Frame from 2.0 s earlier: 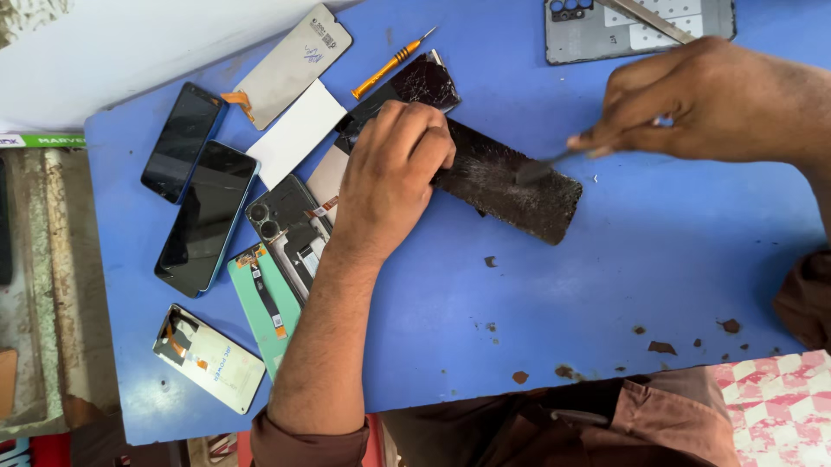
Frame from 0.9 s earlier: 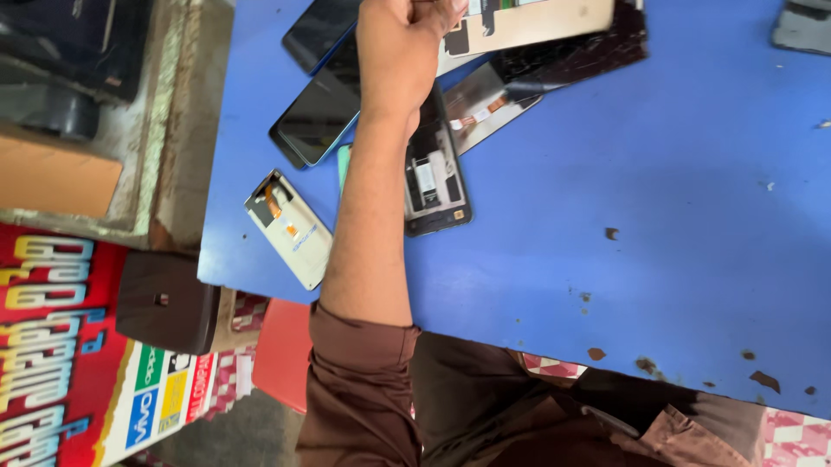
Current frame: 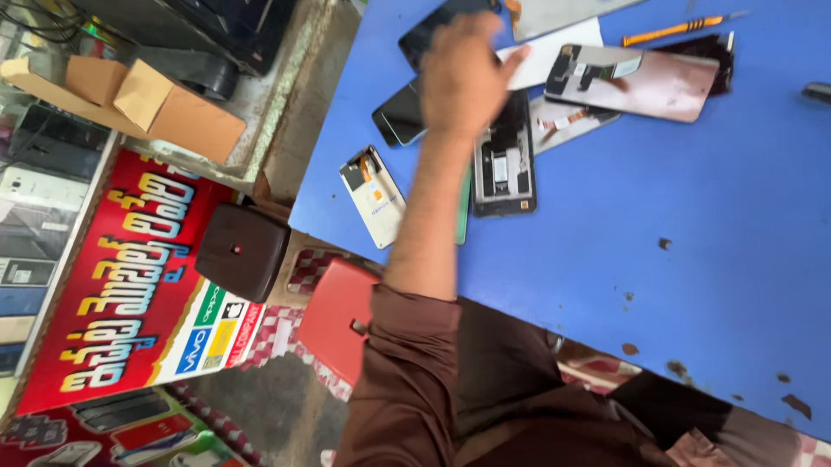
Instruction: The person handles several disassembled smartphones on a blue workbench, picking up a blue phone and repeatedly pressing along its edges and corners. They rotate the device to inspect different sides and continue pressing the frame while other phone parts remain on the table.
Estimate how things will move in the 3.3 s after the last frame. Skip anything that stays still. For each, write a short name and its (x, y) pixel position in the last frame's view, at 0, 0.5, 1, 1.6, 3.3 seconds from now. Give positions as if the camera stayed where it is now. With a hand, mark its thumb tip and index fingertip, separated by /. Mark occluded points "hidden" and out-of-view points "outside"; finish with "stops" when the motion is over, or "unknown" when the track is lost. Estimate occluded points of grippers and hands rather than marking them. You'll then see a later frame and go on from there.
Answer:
black and white toothbrush: (818, 92) (830, 125) (818, 116) (819, 105) (823, 98)
light blue phone with round camera module: (406, 112) (436, 90) (427, 96) (542, 145) (550, 190)
black opened phone chassis: (503, 153) (503, 153) (503, 153) (501, 174) (446, 186)
left hand: (527, 54)/(496, 28) (428, 143)/(409, 70) (428, 141)/(403, 76) (515, 194)/(533, 188) (542, 205)/(545, 196)
right hand: (716, 121)/(712, 109) (712, 113)/(706, 100) (723, 116)/(719, 102) (769, 123)/(764, 106) (782, 110)/(774, 91)

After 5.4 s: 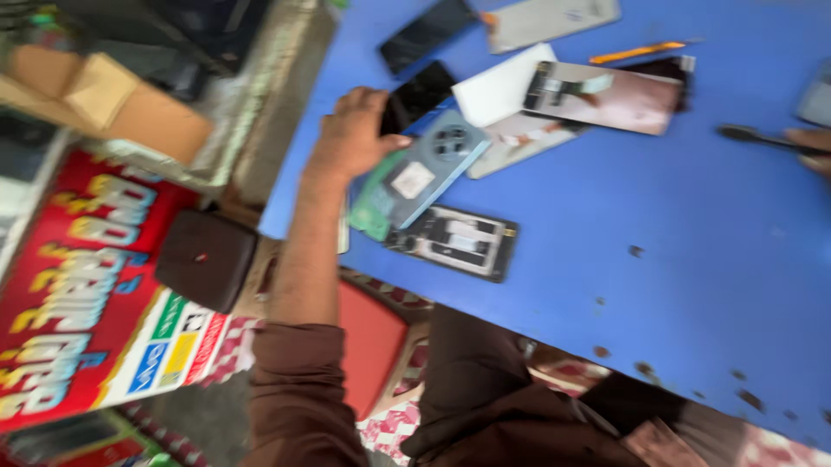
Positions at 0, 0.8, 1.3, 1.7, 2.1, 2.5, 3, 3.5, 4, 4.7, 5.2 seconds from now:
black and white toothbrush: hidden (824, 150) (825, 150) outside outside outside stops
blue phone with black patterned back: (409, 101) (490, 124) (636, 251) (594, 223) (693, 201) (756, 117) (762, 117) (766, 129) (758, 146) (787, 127) (822, 127)
left hand: (405, 141)/(382, 87) (463, 181)/(474, 127) (572, 252)/(614, 237) (545, 220)/(569, 212) (658, 210)/(684, 183) (725, 62)/(782, 80) (720, 69)/(777, 102) (688, 65)/(772, 104) (711, 73)/(770, 120) (751, 100)/(796, 79) (796, 142)/(784, 65)

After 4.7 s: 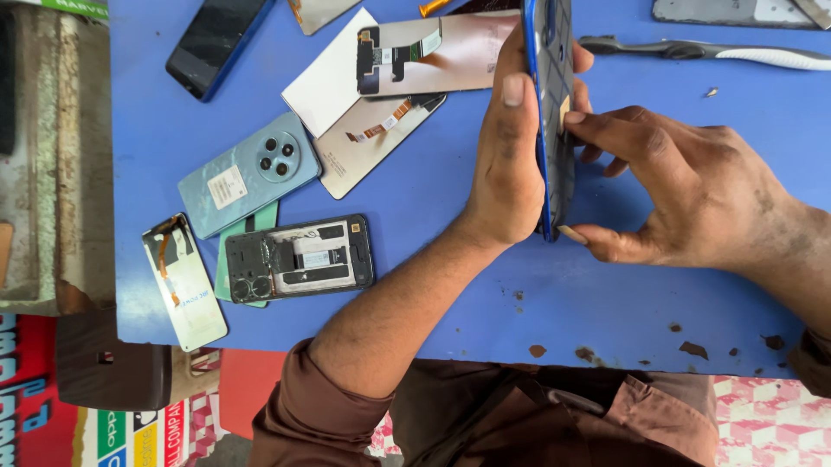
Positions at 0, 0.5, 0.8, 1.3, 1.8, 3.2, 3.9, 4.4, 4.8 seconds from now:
blue phone with black patterned back: (552, 114) (568, 112) (570, 113) (582, 128) (623, 102) (597, 111) (522, 122) (527, 130) (525, 117)
left hand: (513, 89)/(560, 34) (566, 128)/(541, 25) (587, 135)/(536, 32) (620, 180)/(541, 63) (518, 102)/(576, 84) (508, 56)/(560, 33) (406, 43)/(508, 56) (405, 57)/(468, 60) (437, 49)/(467, 48)
right hand: (572, 229)/(594, 116) (575, 248)/(614, 118) (582, 240)/(607, 127) (592, 222)/(597, 130) (671, 127)/(641, 104) (653, 105)/(603, 122) (657, 198)/(574, 114) (624, 196)/(584, 104) (625, 179)/(572, 94)

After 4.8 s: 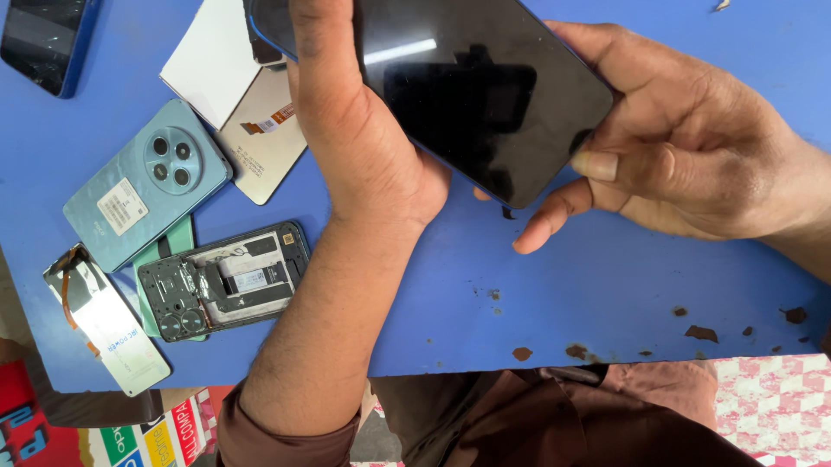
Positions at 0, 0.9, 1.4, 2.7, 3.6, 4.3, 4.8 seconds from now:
blue phone with black patterned back: (461, 80) (473, 79) (483, 75) (473, 72) (491, 95) (526, 113) (523, 114)
left hand: outside outside outside outside (455, 22)/outside (530, 61)/(503, 57) (541, 73)/(504, 62)
right hand: (604, 156)/(523, 35) (648, 125)/(562, 49) (673, 126)/(576, 61) (630, 143)/(561, 105) (588, 194)/(554, 146) (598, 173)/(590, 151) (603, 164)/(596, 138)

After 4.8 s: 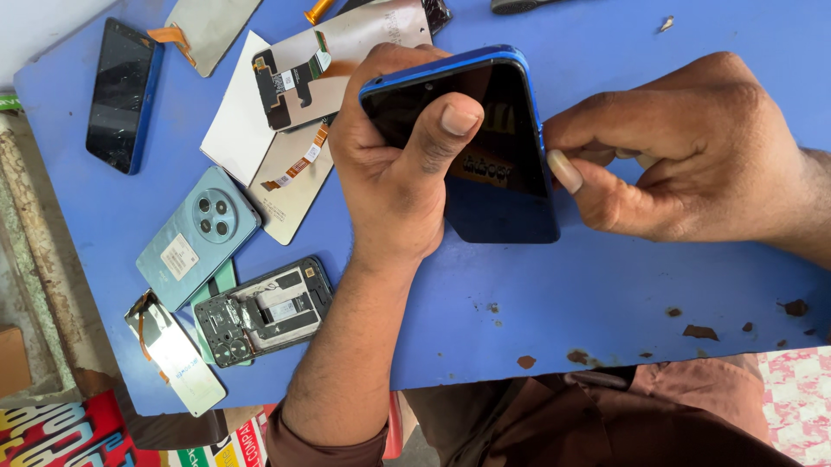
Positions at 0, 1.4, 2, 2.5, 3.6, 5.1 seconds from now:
blue phone with black patterned back: (478, 145) (493, 159) (503, 155) (503, 155) (501, 166) (515, 167)
left hand: (466, 118)/(451, 105) (504, 108)/(450, 74) (527, 119)/(457, 81) (527, 118)/(458, 81) (538, 144)/(462, 90) (554, 135)/(476, 82)
right hand: (567, 178)/(564, 152) (564, 161)/(569, 138) (581, 129)/(577, 103) (585, 144)/(575, 97) (573, 146)/(572, 98) (610, 159)/(560, 112)

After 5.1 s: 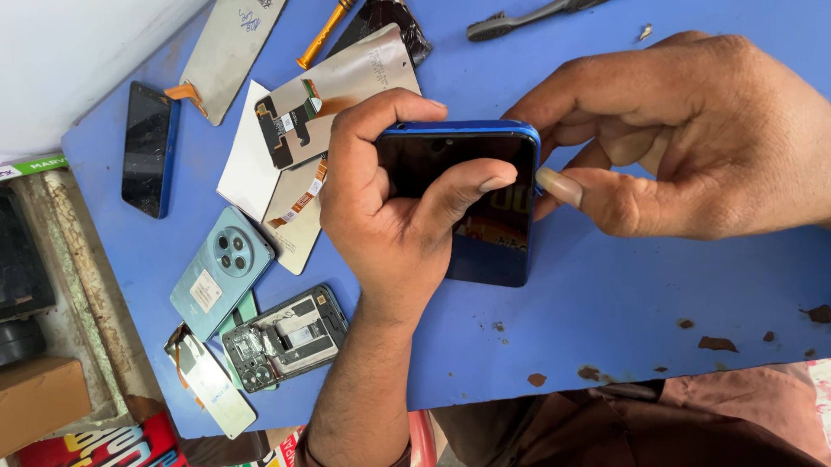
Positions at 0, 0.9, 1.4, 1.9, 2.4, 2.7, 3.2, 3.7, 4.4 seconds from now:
blue phone with black patterned back: (475, 201) (461, 203) (445, 195) (449, 195) (456, 195) (457, 198) (459, 195) (466, 188) (461, 187)
left hand: (503, 171)/(429, 125) (414, 130)/(400, 121) (401, 123)/(386, 114) (433, 125)/(391, 114) (456, 143)/(399, 127) (464, 132)/(400, 113) (466, 144)/(402, 124) (477, 155)/(409, 138) (468, 145)/(404, 136)
right hand: (568, 185)/(517, 143) (553, 208)/(487, 136) (529, 241)/(475, 168) (538, 225)/(503, 174) (546, 211)/(520, 181) (542, 225)/(518, 190) (544, 217)/(520, 189) (545, 201)/(534, 172) (540, 206)/(535, 168)

